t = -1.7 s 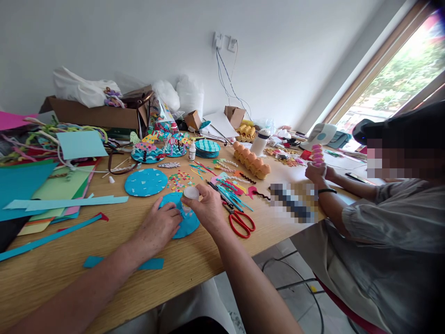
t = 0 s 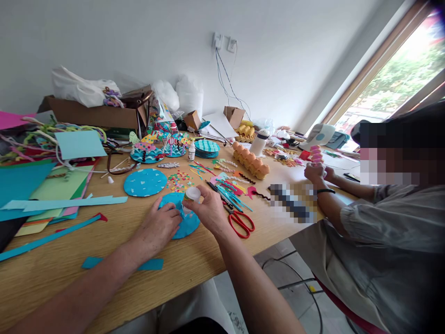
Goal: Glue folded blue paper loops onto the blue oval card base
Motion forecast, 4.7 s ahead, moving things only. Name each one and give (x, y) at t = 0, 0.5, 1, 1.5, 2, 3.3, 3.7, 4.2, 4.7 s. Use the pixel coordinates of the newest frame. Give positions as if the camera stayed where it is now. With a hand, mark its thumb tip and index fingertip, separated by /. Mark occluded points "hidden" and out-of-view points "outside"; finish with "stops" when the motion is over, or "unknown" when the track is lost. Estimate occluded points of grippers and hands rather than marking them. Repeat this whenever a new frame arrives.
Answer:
small glue bottle with yellow label: (191, 197) (190, 196) (190, 195) (189, 198) (191, 197) (189, 197) (189, 196) (190, 197) (202, 192)
right hand: (183, 200)/(190, 201) (182, 199)/(189, 201) (182, 198)/(190, 200) (183, 200)/(190, 201) (184, 200)/(189, 201) (182, 199)/(189, 201) (182, 199)/(189, 200) (182, 200)/(189, 200) (194, 196)/(201, 193)

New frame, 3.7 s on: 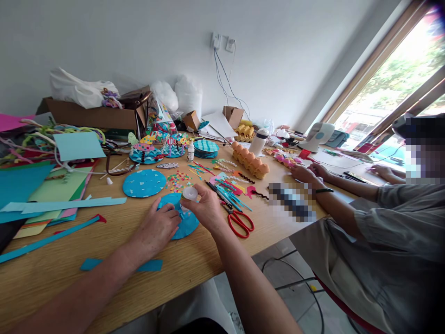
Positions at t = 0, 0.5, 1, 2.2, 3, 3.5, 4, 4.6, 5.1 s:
small glue bottle with yellow label: (188, 197) (189, 198) (202, 193) (220, 174) (203, 175) stops
left hand: (176, 223)/(180, 226) (177, 223)/(180, 226) (178, 223)/(180, 227) (175, 216)/(187, 211) (171, 219)/(179, 218) (171, 217)/(176, 219) (171, 217)/(175, 220) (170, 215)/(174, 216) (173, 215)/(179, 214)
right hand: (181, 200)/(189, 201) (182, 200)/(189, 201) (194, 197)/(200, 194) (210, 183)/(213, 175) (213, 188)/(212, 189) (189, 215)/(187, 218) stops

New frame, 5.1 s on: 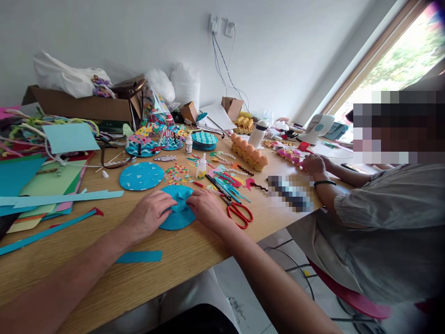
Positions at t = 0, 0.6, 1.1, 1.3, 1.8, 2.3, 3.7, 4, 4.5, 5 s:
left hand: (171, 207)/(177, 206) (174, 210)/(180, 211) (174, 209)/(175, 213) (174, 209)/(174, 214) (171, 209)/(176, 213) (174, 210)/(175, 214) (176, 202)/(177, 206) (180, 202)/(179, 205) (182, 205)/(182, 206) (182, 208)/(182, 209)

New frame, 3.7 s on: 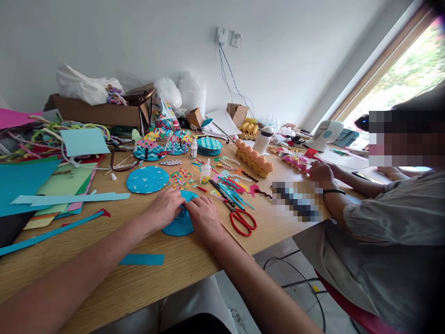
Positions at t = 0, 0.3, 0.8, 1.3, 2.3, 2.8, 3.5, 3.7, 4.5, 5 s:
left hand: (180, 206)/(180, 210) (183, 206)/(183, 209) (185, 209)/(186, 210) (185, 212)/(186, 214) (185, 212)/(185, 216) (185, 211)/(187, 213) (185, 210)/(189, 209) (185, 211)/(189, 209) (185, 211)/(189, 210) (172, 203)/(178, 198)
right hand: (186, 209)/(185, 209) (190, 211)/(188, 212) (190, 212)/(191, 216) (190, 213)/(190, 219) (194, 215)/(187, 217) (198, 213)/(187, 211) (194, 214)/(186, 215) (195, 213)/(186, 214) (194, 214)/(187, 217) (204, 207)/(194, 202)

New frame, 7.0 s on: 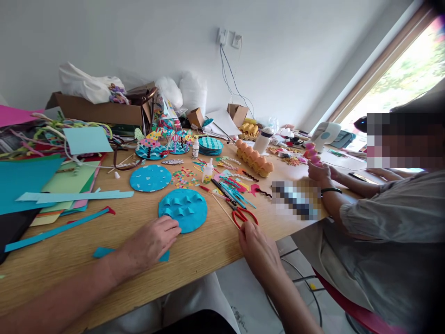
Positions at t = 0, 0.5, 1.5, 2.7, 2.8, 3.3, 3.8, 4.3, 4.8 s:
wooden skewer stick: (230, 216) (199, 229) (197, 237) (183, 239) (183, 239) (184, 240) (203, 230) (204, 237) (207, 237)
left hand: (176, 235)/(182, 239) (175, 235)/(183, 236) (174, 235)/(183, 234) (173, 237)/(175, 244) stops
right hand: (242, 230)/(240, 236) (207, 252)/(197, 231) (206, 258)/(195, 243) (192, 263)/(180, 246) (192, 265)/(180, 247) (191, 265)/(181, 248) (210, 257)/(199, 237) (213, 259)/(202, 245) (215, 252)/(202, 241)

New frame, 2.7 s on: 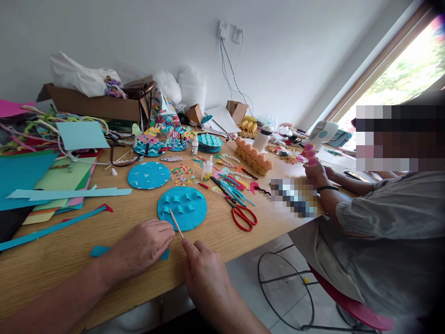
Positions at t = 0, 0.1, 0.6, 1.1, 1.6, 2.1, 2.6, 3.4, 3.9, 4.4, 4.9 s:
wooden skewer stick: (182, 237) (182, 237) (183, 238) (202, 228) (203, 234) (206, 234) (209, 231) (226, 220) (234, 224) stops
left hand: (172, 235)/(175, 242) (172, 235)/(175, 241) (172, 235)/(175, 242) (172, 235)/(175, 240) (174, 235)/(174, 242) (174, 236)/(173, 242) (173, 235)/(175, 240) (186, 239)/(194, 239) (192, 237)/(199, 234) (184, 236)/(194, 236) (178, 240)/(192, 237)
right hand: (192, 261)/(180, 244) (191, 263)/(180, 245) (191, 262)/(180, 246) (210, 254)/(198, 235) (213, 256)/(201, 242) (214, 250)/(201, 238) (219, 246)/(206, 233) (233, 228)/(226, 226) unknown

